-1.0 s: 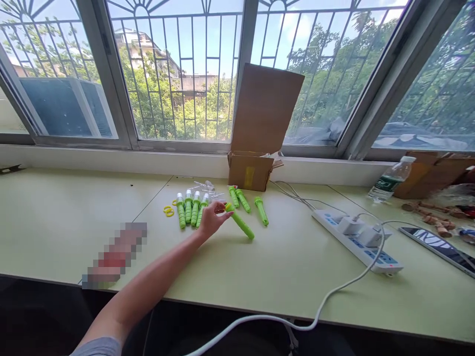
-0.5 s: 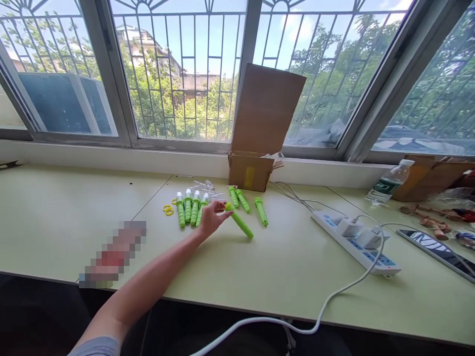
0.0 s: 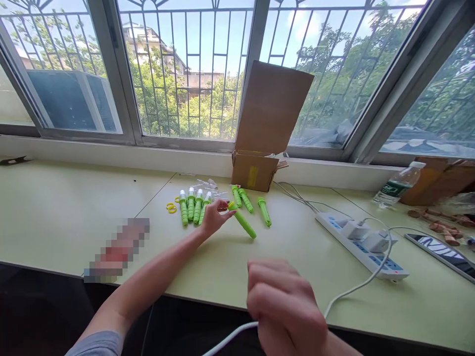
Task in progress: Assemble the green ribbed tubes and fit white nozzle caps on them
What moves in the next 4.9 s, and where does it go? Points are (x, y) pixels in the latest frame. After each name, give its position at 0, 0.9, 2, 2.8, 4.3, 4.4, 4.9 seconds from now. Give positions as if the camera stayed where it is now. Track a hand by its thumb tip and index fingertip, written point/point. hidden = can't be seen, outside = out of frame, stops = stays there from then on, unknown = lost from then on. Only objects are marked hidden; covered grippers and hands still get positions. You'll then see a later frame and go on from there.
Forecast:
right hand: (241, 308)/(253, 332) (242, 226)/(242, 223) (242, 224)/(245, 226) (243, 224)/(243, 224) (243, 224)/(247, 227) (243, 223)/(247, 227) (242, 222)/(244, 223)

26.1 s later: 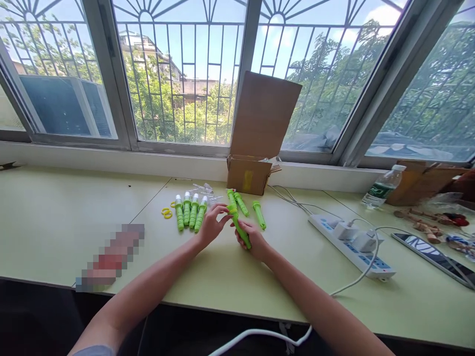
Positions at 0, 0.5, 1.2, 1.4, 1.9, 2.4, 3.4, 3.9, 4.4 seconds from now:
left hand: (232, 217)/(230, 214) (234, 218)/(232, 214) (236, 220)/(233, 215) (237, 221)/(233, 216) (237, 221)/(233, 215) (230, 213)/(230, 214) (226, 210)/(226, 211) (226, 209)/(227, 212) (226, 208)/(221, 201)

